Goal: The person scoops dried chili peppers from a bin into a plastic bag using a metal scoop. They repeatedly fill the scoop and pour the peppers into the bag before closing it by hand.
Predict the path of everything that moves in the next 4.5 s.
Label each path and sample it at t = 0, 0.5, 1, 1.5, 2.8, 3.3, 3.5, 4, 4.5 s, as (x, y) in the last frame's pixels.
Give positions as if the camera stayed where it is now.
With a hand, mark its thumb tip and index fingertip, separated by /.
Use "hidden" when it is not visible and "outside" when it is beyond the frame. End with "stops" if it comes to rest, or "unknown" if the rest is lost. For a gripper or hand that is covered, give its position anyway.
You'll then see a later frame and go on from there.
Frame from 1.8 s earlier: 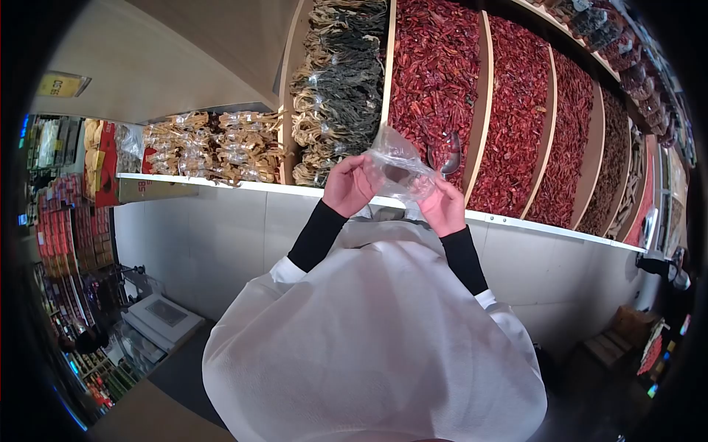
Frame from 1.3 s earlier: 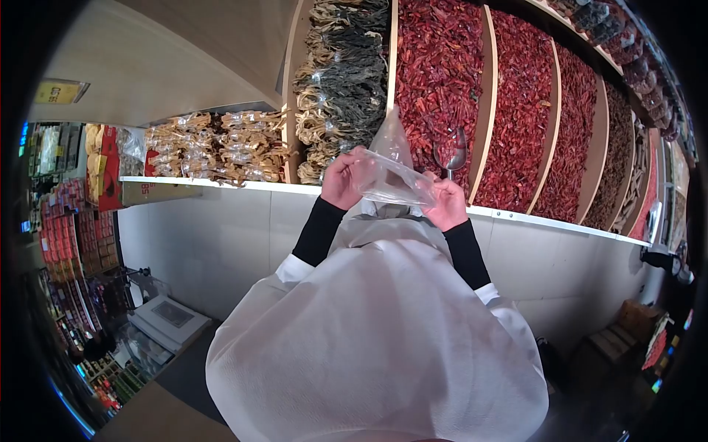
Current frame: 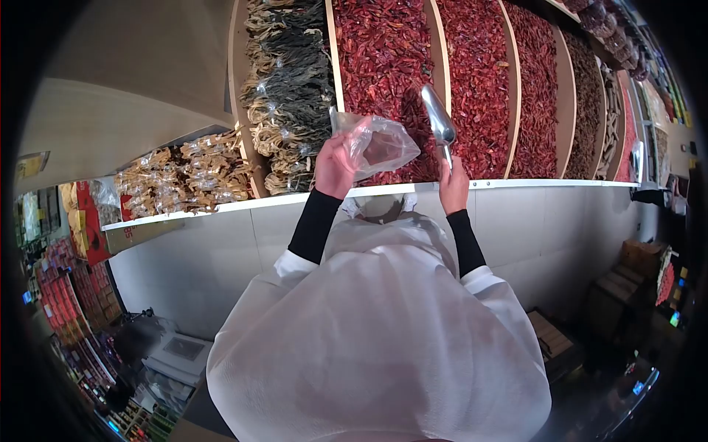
clear plastic bag: (376, 144) (482, 100) (511, 146) (536, 196) (576, 165) (563, 155) (565, 147) (581, 146) (581, 142)
metal scoop: (439, 119) (498, 154) (520, 162) (535, 215) (578, 130) (563, 129) (567, 130) (560, 127) (559, 122)
left hand: (341, 135)/(355, 125) (488, 106)/(494, 114) (512, 176)/(514, 184) (523, 204)/(526, 209) (571, 166)/(573, 166) (555, 152)/(559, 153) (556, 145)/(560, 145) (574, 144)/(576, 143) (574, 139)/(577, 139)
right hand: (446, 161)/(449, 164) (519, 185)/(518, 185) (534, 192)/(527, 206) (549, 235)/(542, 239) (579, 154)/(581, 148) (566, 156)/(567, 147) (569, 155)/(571, 147) (566, 147)/(560, 144) (563, 142)/(557, 144)

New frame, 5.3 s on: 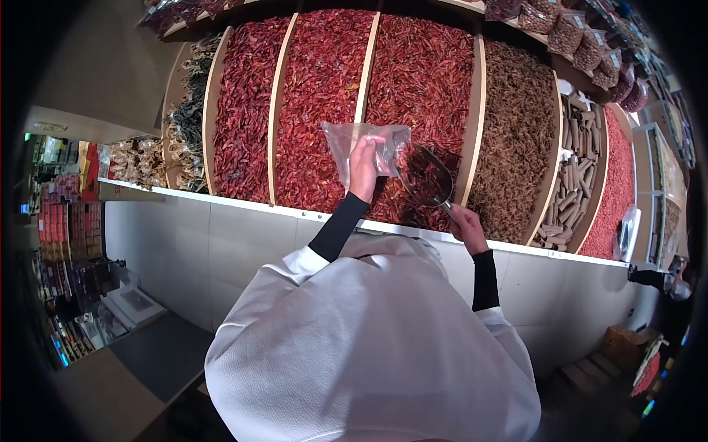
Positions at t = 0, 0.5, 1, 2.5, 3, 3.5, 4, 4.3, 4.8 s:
clear plastic bag: (371, 149) (382, 165) (386, 163) (388, 178) (390, 174) (390, 178) (388, 175) (390, 173) (394, 174)
metal scoop: (427, 179) (417, 180) (430, 166) (418, 151) (438, 158) (423, 190) (423, 176) (448, 156) (450, 163)
portion of dried red chili peppers: (424, 175) (415, 184) (392, 166) (390, 179) (392, 175) (392, 176) (393, 178) (390, 174) (395, 177)
left hand: (371, 140)/(382, 142) (388, 173)/(396, 183) (360, 152)/(375, 156) (361, 164)/(374, 167) (362, 159)/(375, 163) (380, 162)/(392, 169) (364, 160)/(376, 164) (358, 157)/(371, 159) (366, 159)/(380, 162)
right hand: (454, 210)/(444, 210) (442, 197)/(441, 194) (459, 198)/(462, 184) (429, 178)/(423, 186) (453, 190)/(443, 190) (459, 210)/(456, 209) (456, 199)/(457, 189) (471, 190)/(470, 188) (456, 192)/(463, 187)

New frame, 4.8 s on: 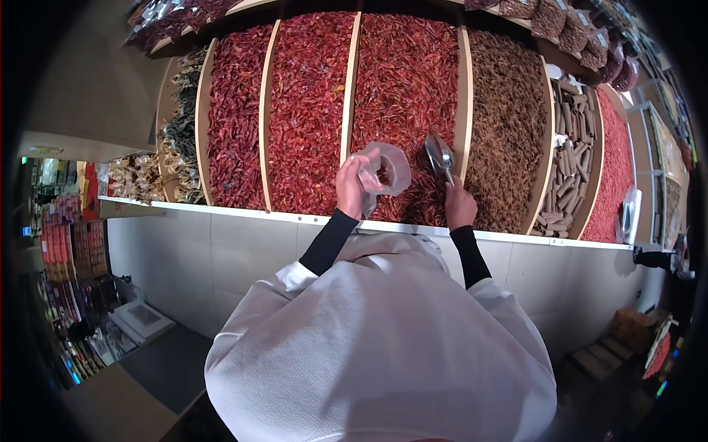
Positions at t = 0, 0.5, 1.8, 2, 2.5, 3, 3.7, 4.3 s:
metal scoop: (440, 157) (414, 151) (418, 169) (410, 171) (420, 158) (433, 169) (397, 132) (407, 134)
left hand: (353, 159)/(367, 161) (351, 161)/(365, 164) (362, 144)/(374, 147) (371, 150)/(383, 157) (343, 160)/(357, 168) (342, 159)/(356, 165) (344, 160)/(358, 165) (337, 153)/(352, 157)
right hand: (448, 185)/(455, 180) (426, 178)/(424, 173) (463, 192)/(454, 196) (446, 188)/(447, 184) (464, 187)/(464, 182) (452, 191)/(454, 194) (409, 156)/(405, 164) (421, 164)/(413, 168)

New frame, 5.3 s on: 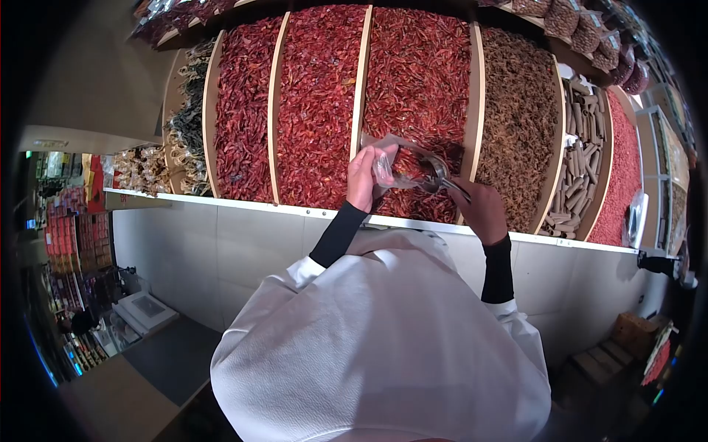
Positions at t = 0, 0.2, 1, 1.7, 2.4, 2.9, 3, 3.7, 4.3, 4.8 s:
metal scoop: (423, 168) (422, 161) (440, 181) (433, 152) (439, 160) (428, 134) (426, 132) (422, 99) (441, 141) (427, 176)
left hand: (369, 148)/(382, 157) (356, 148)/(371, 155) (351, 149)/(367, 155) stops
right hand: (453, 192)/(454, 184) (453, 188)/(455, 174) (463, 195)/(465, 200) (448, 175)/(447, 176) (451, 187)/(451, 186) (436, 161)/(433, 161) (434, 157)/(430, 159) (430, 119)/(423, 126) (459, 177)/(451, 183) (465, 201)/(464, 207)

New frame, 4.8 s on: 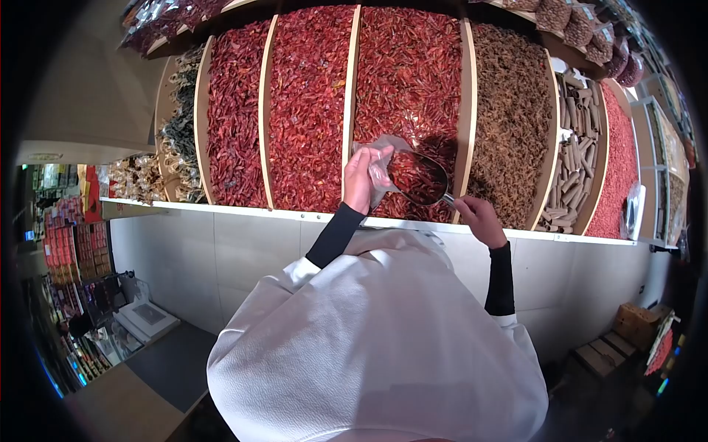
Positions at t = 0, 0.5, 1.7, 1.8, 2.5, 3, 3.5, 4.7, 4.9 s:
clear plastic bag: (386, 166) (379, 171) stops
metal scoop: (419, 178) (404, 173) (416, 170) (413, 167) (422, 151) (431, 146) (419, 174) (437, 167) (427, 173)
left hand: (363, 149)/(377, 155) (360, 157)/(374, 164) (341, 153)/(357, 156) (343, 153)/(358, 157) (345, 156)/(361, 160) (344, 150)/(361, 153) (351, 150)/(368, 153) (336, 158)/(351, 160) (344, 156)/(359, 160)
right hand: (458, 201)/(458, 207) (435, 185)/(440, 186) (435, 191)/(434, 190) (429, 188)/(427, 188) (436, 179)/(429, 177) (452, 182)/(443, 179) (460, 200)/(450, 197) (466, 189)/(468, 189) (452, 193)/(454, 193)

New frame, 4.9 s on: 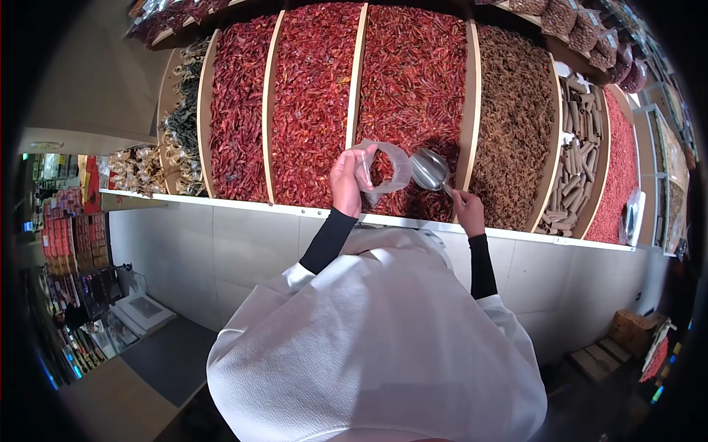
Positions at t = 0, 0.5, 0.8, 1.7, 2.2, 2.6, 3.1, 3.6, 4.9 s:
clear plastic bag: (382, 169) (389, 176) (390, 174) (385, 162) (380, 167) (378, 165) (381, 161) (388, 163) (399, 181)
metal scoop: (429, 171) (405, 143) (402, 136) (434, 146) (408, 172) (431, 153) (418, 166) (419, 168) hidden
left hand: (348, 151)/(363, 155) (355, 156)/(370, 161) (357, 155)/(372, 160) (350, 144)/(367, 146) (354, 147)/(370, 150) (342, 147)/(360, 149) (341, 141)/(360, 142) (348, 139)/(367, 140) (411, 172)/(411, 159)
right hand: (454, 191)/(456, 192) (422, 173)/(416, 172) (421, 161)/(414, 169) (471, 183)/(460, 184) (452, 194)/(454, 188) (474, 193)/(476, 178) (428, 202)/(422, 207) (439, 191)/(437, 206) (409, 165)/(408, 166)

